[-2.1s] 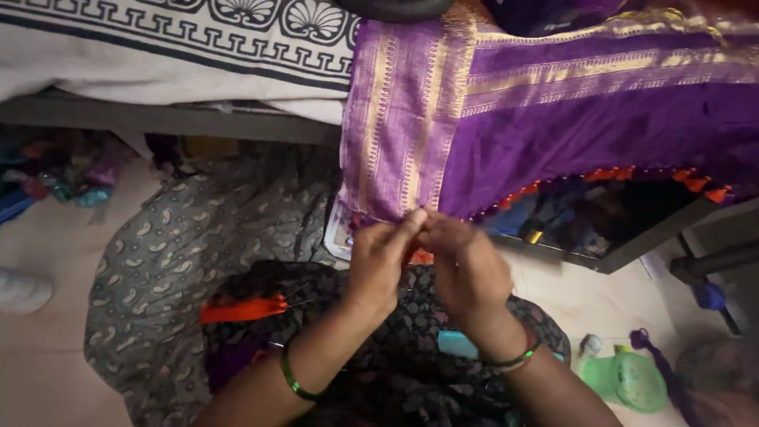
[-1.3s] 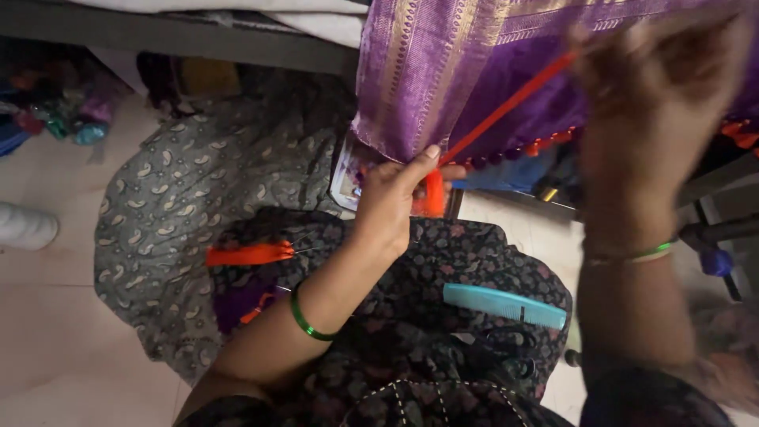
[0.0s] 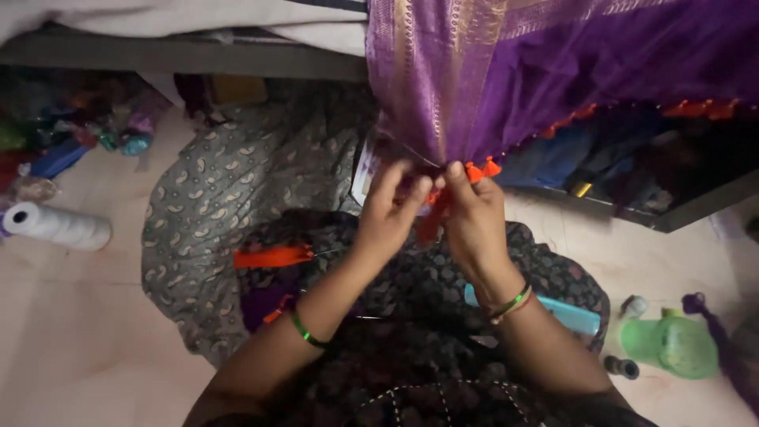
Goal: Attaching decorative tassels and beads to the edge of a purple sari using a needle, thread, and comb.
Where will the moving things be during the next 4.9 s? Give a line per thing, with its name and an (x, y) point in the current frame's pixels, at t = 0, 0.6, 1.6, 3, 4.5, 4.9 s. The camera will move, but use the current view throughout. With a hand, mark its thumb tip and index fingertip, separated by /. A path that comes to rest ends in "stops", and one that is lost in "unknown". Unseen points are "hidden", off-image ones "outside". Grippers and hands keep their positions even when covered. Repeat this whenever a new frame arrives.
purple sari with gold border: (516, 71) hidden (505, 110) (516, 79) (555, 46) (563, 46)
orange tassel thread bundle: (434, 213) (428, 177) (436, 173) (446, 193) (448, 196) (458, 202)
teal plastic comb: (540, 311) (517, 290) (517, 202) (420, 313) (436, 311) (436, 311)
thin gold thread: hidden hidden hidden hidden outside (698, 59)
left hand: (431, 178)/(434, 173) (440, 158)/(442, 156) (441, 149)/(450, 163) (444, 184)/(453, 193) (442, 185)/(446, 188) (443, 184)/(446, 187)
right hand: (456, 166)/(442, 176) (536, 293)/(532, 285) (501, 209)/(490, 199) (431, 331)/(430, 292) outside outside

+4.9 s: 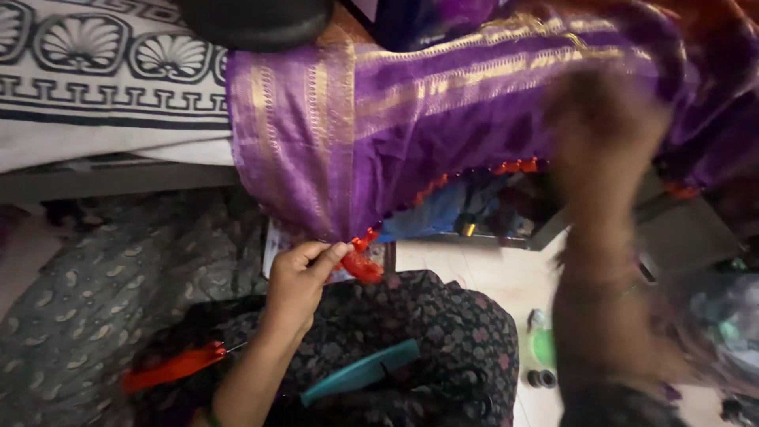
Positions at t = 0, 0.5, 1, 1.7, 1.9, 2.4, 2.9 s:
purple sari with gold border: (415, 125) (415, 133) (391, 151) (376, 154) (378, 157) (395, 155) (410, 126)
orange tassel thread bundle: (359, 263) (349, 274) (351, 265) (333, 260) (332, 274) (311, 299) (340, 270)
thin gold thread: (498, 136) (408, 271) (350, 275) (379, 304) (377, 287) hidden hidden
left hand: (342, 249)/(347, 251) (329, 244)/(336, 245) (341, 245)/(351, 252) (325, 236)/(338, 241) (333, 240)/(340, 245) (346, 265)/(351, 263) (341, 251)/(342, 260)
right hand: (580, 96)/(561, 95) (442, 287)/(437, 291) (368, 292)/(356, 270) (413, 323)/(402, 293) (418, 313)/(409, 283) (370, 253)/(366, 241) (349, 239)/(342, 230)

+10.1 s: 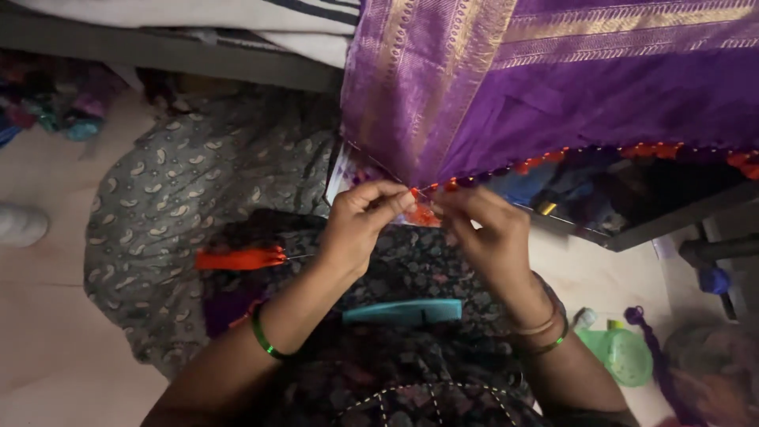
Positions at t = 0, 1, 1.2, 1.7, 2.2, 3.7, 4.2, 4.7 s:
purple sari with gold border: (516, 83) (519, 88) (524, 91) (529, 95) (541, 90) (543, 90) (527, 86) (528, 87)
orange tassel thread bundle: (409, 199) (418, 205) (427, 212) (420, 204) (420, 214) (422, 213) (429, 210) (436, 208)
thin gold thread: (427, 197) (427, 190) (433, 197) (453, 190) (434, 201) hidden hidden (440, 202)
left hand: (405, 198)/(409, 192) (420, 196)/(423, 195) (425, 200)/(425, 197) (427, 198)/(421, 195) (432, 208)/(423, 200) (440, 209)/(437, 201) (423, 201)/(419, 202) (433, 207)/(431, 206)
right hand: (439, 213)/(437, 198) (437, 190)/(437, 178) (443, 196)/(440, 192) (476, 192)/(486, 184) (445, 191)/(439, 197) (473, 213)/(458, 187) (437, 214)/(431, 190) (462, 206)/(461, 193)

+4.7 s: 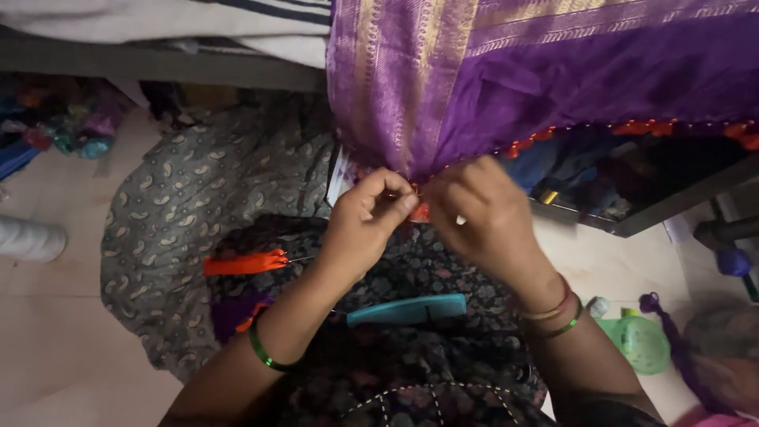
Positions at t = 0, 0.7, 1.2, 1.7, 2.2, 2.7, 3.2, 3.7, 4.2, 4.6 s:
purple sari with gold border: (498, 71) (501, 78) (505, 75) (502, 77) (502, 75) (504, 67) (503, 74) (507, 76) (515, 77) (480, 82)
orange tassel thread bundle: (409, 199) (413, 194) (418, 206) (418, 206) (418, 206) (404, 208) (400, 208) (388, 237) (415, 200) (415, 200)
thin gold thread: (419, 193) (426, 201) (429, 194) (423, 193) (424, 187) (436, 196) (405, 169) (432, 197) (422, 189) (421, 196)
left hand: (414, 199)/(413, 199) (423, 219)/(421, 207) (403, 190)/(418, 168) (398, 195)/(400, 187) (404, 180)/(395, 183) (426, 196)/(429, 188) (398, 187)/(397, 184) (421, 200)/(421, 195) (397, 170)/(393, 172) (407, 217)/(405, 215)
right hand: (439, 197)/(436, 183) (433, 183)/(438, 168) (439, 200)/(436, 196) (445, 199)/(439, 188) (460, 205)/(435, 190) (458, 202)/(449, 185) (418, 193)/(408, 172) (442, 211)/(436, 189) (464, 190)/(475, 191) (438, 210)/(444, 210)

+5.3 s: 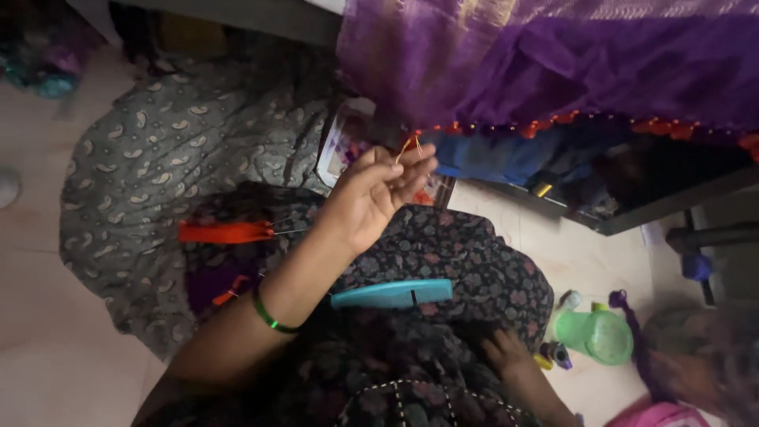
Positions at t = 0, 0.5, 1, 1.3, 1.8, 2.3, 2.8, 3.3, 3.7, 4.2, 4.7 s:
orange tassel thread bundle: (409, 148) (415, 170) (403, 176) (388, 195) (403, 177) (408, 157) (392, 187) (397, 182) (396, 186) (400, 211) (415, 221)
black-handled scissors: (480, 337) (520, 336) (475, 256) (478, 252) (476, 249) (544, 235) (504, 201) (491, 192) (484, 213) (470, 309) hidden
thin gold thread: (406, 148) (412, 168) (398, 170) (395, 170) (395, 166) hidden hidden hidden hidden hidden hidden
left hand: (396, 165)/(384, 173) (405, 187)/(401, 184) (386, 183)/(378, 184) (383, 181)/(375, 183) (380, 177)/(376, 182) (418, 141)/(415, 144) (404, 160)/(414, 166) (403, 162)/(409, 170) (401, 183)/(406, 188) (406, 203)/(419, 207) (407, 193)/(425, 204)
right hand: (496, 366)/(483, 340) (533, 361)/(517, 358) (496, 313)/(498, 309) (498, 310)/(503, 305) (489, 312)/(498, 303) (551, 294)/(563, 270) (517, 264)/(533, 221) (503, 252)/(527, 223) (519, 259)/(517, 233) (511, 332)/(504, 324) (414, 244)/(394, 234)

